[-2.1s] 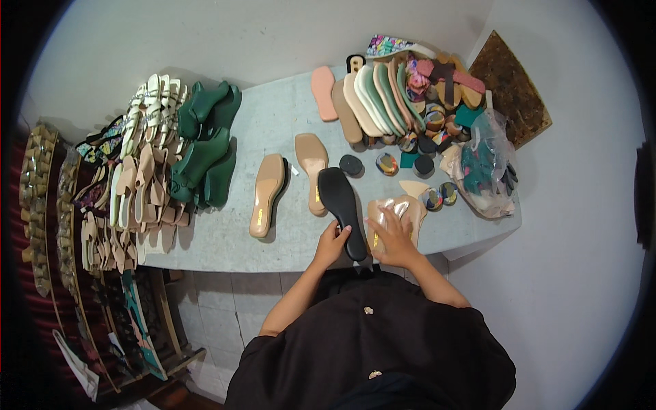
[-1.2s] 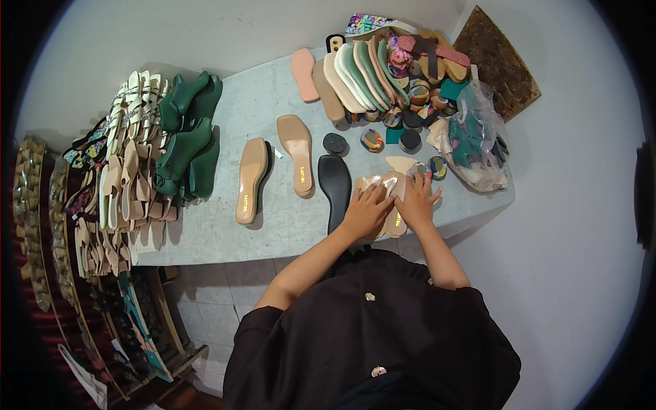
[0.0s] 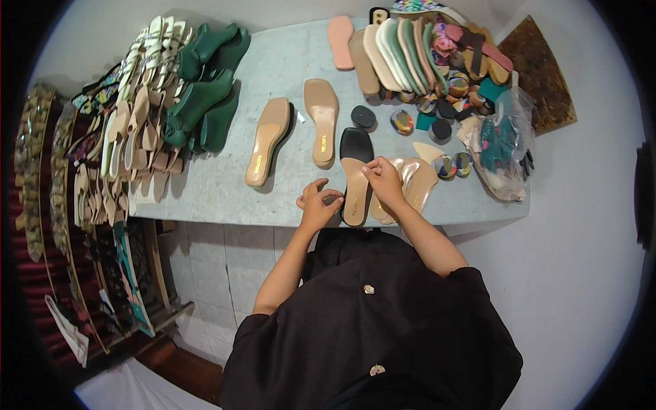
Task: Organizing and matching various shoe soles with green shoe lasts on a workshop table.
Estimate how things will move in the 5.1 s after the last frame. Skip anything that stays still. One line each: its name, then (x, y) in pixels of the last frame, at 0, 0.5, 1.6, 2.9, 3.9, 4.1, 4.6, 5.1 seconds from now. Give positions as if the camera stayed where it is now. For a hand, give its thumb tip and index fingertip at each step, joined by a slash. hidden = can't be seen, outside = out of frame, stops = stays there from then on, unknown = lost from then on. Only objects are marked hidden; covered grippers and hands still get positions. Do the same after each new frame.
black shoe sole: (356, 172) (356, 172) (356, 172) (356, 172) (331, 117) (322, 116) stops
tan insole liner with gold logo: (356, 191) (350, 185) (350, 187) (354, 186) (329, 132) (323, 129) stops
left hand: (341, 201)/(340, 196) (346, 212)/(342, 204) (350, 210)/(345, 190) (349, 195)/(343, 178) (318, 164)/(308, 148) (334, 167)/(322, 144) (335, 169)/(334, 152) (329, 164)/(326, 144)
right hand: (364, 169)/(368, 170) (363, 166)/(367, 167) (362, 167)/(365, 165) (364, 167)/(369, 151) (338, 116)/(351, 110) (329, 116)/(344, 110) (330, 119)/(342, 100) (357, 117)/(365, 99)

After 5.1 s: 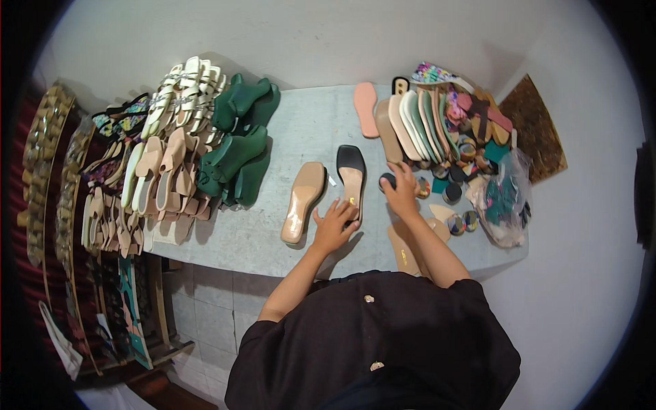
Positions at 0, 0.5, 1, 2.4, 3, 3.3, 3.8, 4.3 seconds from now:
tan shoe sole: (387, 132) (387, 132) (387, 132) (387, 231) (377, 233) (377, 229) (381, 232) (381, 232)
left hand: (357, 225)/(354, 207) (383, 247)/(386, 227) (385, 229)/(389, 214) (355, 237)/(342, 215) (366, 258)/(371, 241) (381, 259)/(385, 247) (404, 236)/(405, 236) (405, 230)/(408, 234)
right hand: (384, 184)/(390, 167) (442, 242)/(447, 234) (429, 212)/(432, 202) (402, 266)/(397, 258) (384, 270)/(386, 256) (404, 245)/(411, 238) (418, 243)/(420, 235) (428, 237)/(431, 232)

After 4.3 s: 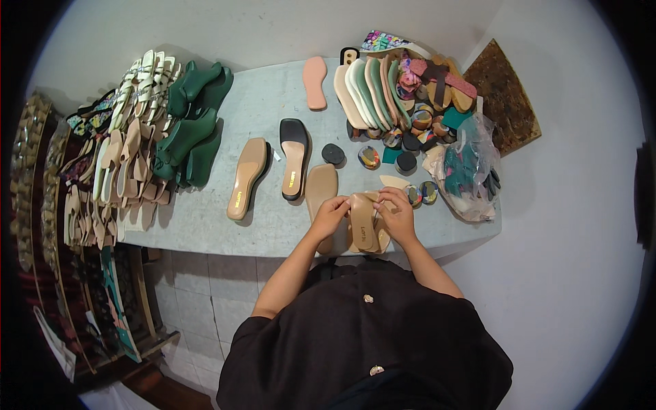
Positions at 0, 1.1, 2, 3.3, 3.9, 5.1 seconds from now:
tan insole liner with gold logo: (363, 220) (363, 207) (488, 232) (325, 225) stops
tan insole liner with gold logo: hidden (356, 203) (366, 218) hidden hidden hidden
left hand: (352, 202)/(356, 206) (343, 191)/(343, 194) (354, 176)/(353, 174) (313, 242)/(308, 237) (320, 246)/(310, 239) (329, 240)/(321, 244)
right hand: (375, 208)/(378, 203) (374, 221)/(373, 215) (506, 232)/(511, 231) (332, 201)/(336, 193) (331, 208)/(337, 204) (330, 207)/(335, 201)

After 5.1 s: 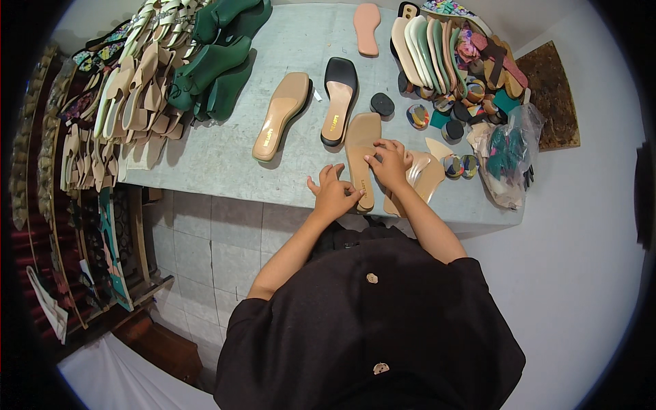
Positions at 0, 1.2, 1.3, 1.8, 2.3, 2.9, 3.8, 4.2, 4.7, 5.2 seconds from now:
tan shoe sole: (362, 160) (362, 160) (362, 160) (370, 156) (303, 106) (289, 108) (282, 113) stops
tan insole liner with gold logo: (362, 178) (362, 170) (362, 170) (366, 172) (299, 120) (285, 118) (274, 128) stops
light green shoe sole: (457, 57) (457, 57) (457, 57) (457, 57) (457, 57) (457, 57) (457, 57) (457, 57) (461, 53) (388, 135)
left hand: (363, 195)/(353, 198) (367, 198)/(368, 174) (363, 194)/(363, 170) (371, 193)/(354, 155) (310, 147)/(289, 107) (289, 142)/(271, 110) (352, 145)/(334, 108) (326, 138)/(301, 106) (340, 144)/(319, 115) (355, 149)/(352, 123)
right hand: (367, 160)/(372, 154) (374, 146)/(388, 133) (373, 146)/(386, 139) (379, 146)/(390, 147) (351, 121)/(367, 112) (360, 145)/(368, 137) (429, 164)/(437, 159) (449, 108)/(460, 101) (462, 91)/(466, 83) (408, 179)/(411, 168)

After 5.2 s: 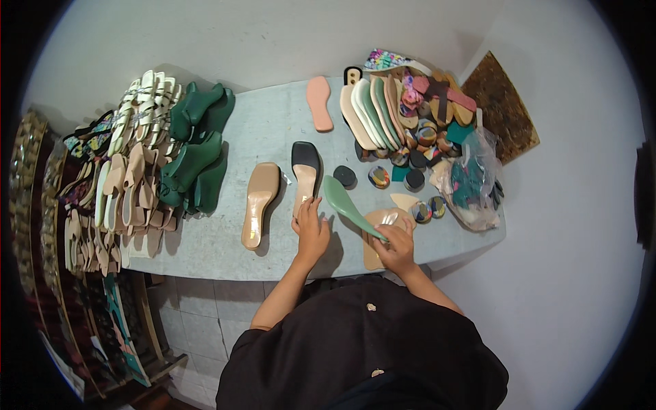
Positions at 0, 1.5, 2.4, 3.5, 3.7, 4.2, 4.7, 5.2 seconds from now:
light green shoe sole: (348, 208) (343, 220) stops
tan insole liner with gold logo: hidden (394, 241) (396, 247) (393, 239) (394, 242) (399, 220) (438, 257) (393, 229)
tan insole liner with gold logo: hidden hidden hidden hidden hidden (405, 208) (394, 224) (394, 224)
left hand: (328, 222)/(320, 200) (379, 237)/(382, 215) (363, 217)/(368, 203) (378, 232)/(384, 213) (380, 224)/(390, 208) (391, 213)/(387, 210) (383, 203)/(382, 199) (342, 202)/(335, 186)
right hand: (378, 238)/(378, 229) (406, 231)/(405, 214) (402, 226)/(397, 225) (403, 225)/(405, 217) (406, 225)/(407, 222) (409, 230)/(407, 227) (451, 264)/(453, 259) (410, 232)/(410, 222)

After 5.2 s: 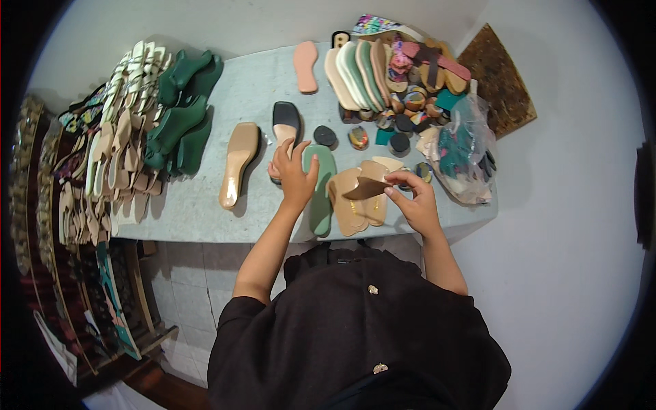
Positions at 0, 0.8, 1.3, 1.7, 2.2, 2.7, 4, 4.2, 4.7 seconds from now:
tan insole liner with gold logo: (367, 188) (325, 201) (323, 201) (322, 202) (313, 203) (312, 203) stops
left hand: (319, 161)/(311, 144) (305, 215)/(304, 207) (319, 220)/(309, 219) (321, 223)/(311, 227) (311, 223)/(302, 227) (309, 223)/(300, 227) (320, 215)/(324, 197) (283, 199)/(279, 176) (245, 179)/(238, 158)
right hand: (386, 191)/(387, 182) (336, 178)/(336, 175) (334, 178)/(335, 175) (331, 180)/(331, 176) (327, 183)/(329, 179) (330, 184)/(330, 181) (336, 172)/(349, 157) (321, 207)/(339, 192) (312, 208)/(338, 185)

